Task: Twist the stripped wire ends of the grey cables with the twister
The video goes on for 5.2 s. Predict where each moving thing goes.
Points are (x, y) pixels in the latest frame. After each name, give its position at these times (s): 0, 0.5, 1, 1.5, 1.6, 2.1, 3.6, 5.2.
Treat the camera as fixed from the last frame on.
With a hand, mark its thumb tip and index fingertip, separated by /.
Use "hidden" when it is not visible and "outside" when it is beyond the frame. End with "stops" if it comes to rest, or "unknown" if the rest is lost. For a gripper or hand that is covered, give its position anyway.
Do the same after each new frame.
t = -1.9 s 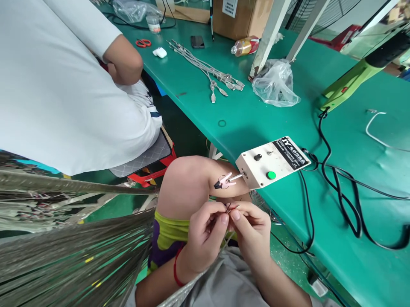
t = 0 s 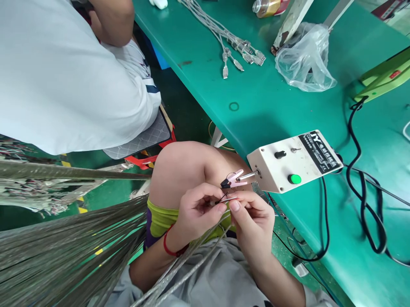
grey cables with stripped wire ends: (223, 201) (218, 200) (204, 192) (201, 192) (202, 194) (209, 195) (193, 191) (205, 196)
left hand: (227, 202)/(222, 204) (226, 203)/(222, 203) (212, 188)/(209, 193) (205, 190)/(205, 191) (209, 192)/(207, 193) (215, 192)/(209, 198) (199, 188)/(193, 193) (214, 193)/(206, 199)
right hand: (229, 200)/(228, 199) (227, 200)/(226, 199) (238, 188)/(223, 195) (248, 178)/(233, 174) (247, 178)/(229, 174) (246, 175)/(231, 175) (225, 250)/(221, 221) (247, 176)/(231, 176)

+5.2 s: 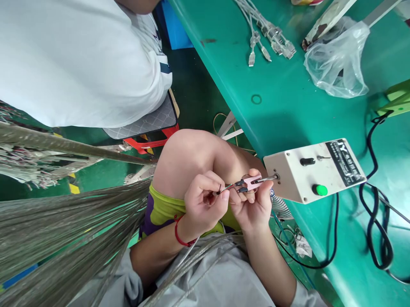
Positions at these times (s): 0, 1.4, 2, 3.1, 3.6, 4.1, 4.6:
grey cables with stripped wire ends: (220, 192) (213, 195) (238, 219) (246, 237) (242, 223) (219, 194) (220, 192)
left hand: (231, 190)/(220, 196) (220, 192)/(212, 197) (248, 224)/(243, 221) (251, 242)/(249, 238) (246, 226)/(244, 224) (230, 193)/(223, 195) (231, 190)/(222, 193)
right hand: (271, 177)/(250, 174) (292, 227)/(311, 205) (246, 220)/(242, 211) (250, 216)/(242, 226) (249, 215)/(245, 217) (269, 176)/(243, 188) (265, 177)/(245, 172)

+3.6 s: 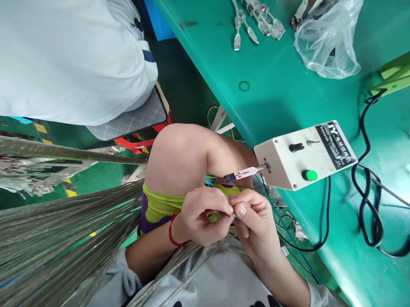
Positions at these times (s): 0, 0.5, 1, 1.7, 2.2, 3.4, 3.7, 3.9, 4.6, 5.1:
grey cables with stripped wire ends: (231, 215) (208, 188) (208, 186) (210, 186) (210, 185) (231, 217) (223, 206) (223, 205) (204, 188) (209, 186)
left hand: (235, 218)/(232, 216) (218, 186)/(212, 189) (219, 183)/(211, 187) (224, 185)/(214, 187) (221, 184)/(212, 187) (240, 221)/(235, 220) (235, 207)/(226, 205) (232, 208)/(226, 205) (214, 188)/(209, 189) (222, 185)/(214, 186)
right hand: (236, 206)/(234, 209) (257, 166)/(233, 180) (253, 167)/(235, 164) (256, 183)/(225, 191) (314, 183)/(311, 156) (232, 199)/(230, 204) (230, 212)/(227, 204) (227, 205)/(227, 202) (253, 174)/(235, 193) (253, 169)/(235, 166)

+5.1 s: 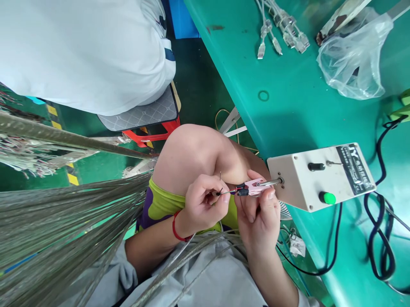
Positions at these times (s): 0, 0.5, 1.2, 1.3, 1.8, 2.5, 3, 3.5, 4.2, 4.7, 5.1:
grey cables with stripped wire ends: (219, 194) (220, 193) (220, 189) (220, 190) (212, 195) (236, 223) (233, 218) (215, 201) (219, 191) stops
left hand: (232, 194)/(225, 194) (232, 193)/(226, 194) (228, 192)/(225, 192) (228, 193)/(225, 192) (219, 197)/(214, 196) (238, 228)/(242, 225) (235, 222)/(236, 218) (222, 202)/(220, 201) (227, 192)/(224, 191) stops
right hand: (268, 182)/(247, 175) (267, 183)/(249, 174) (307, 221)/(321, 204) (301, 212)/(316, 194) (303, 232)/(297, 220) (243, 209)/(238, 212) (240, 207)/(237, 209) (271, 183)/(241, 177) (268, 181)/(244, 175) (272, 189)/(236, 181) unknown

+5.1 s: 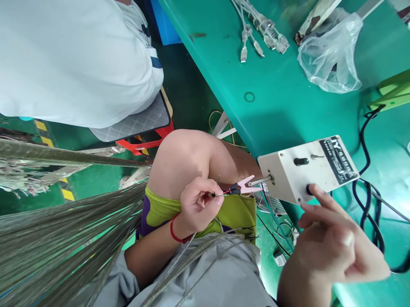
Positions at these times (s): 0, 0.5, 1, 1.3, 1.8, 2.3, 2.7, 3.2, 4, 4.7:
grey cables with stripped wire ends: (214, 195) (208, 196) (224, 217) (228, 222) (232, 226) (228, 225) (225, 218) (228, 217) (233, 232) (212, 195)
left hand: (224, 195)/(219, 195) (217, 196)/(211, 195) (229, 219)/(225, 219) (231, 223)/(231, 223) (236, 231)/(236, 230) (232, 230)/(231, 227) (232, 225)/(227, 219) (235, 226)/(230, 218) (239, 234)/(236, 239) (223, 197)/(216, 195)

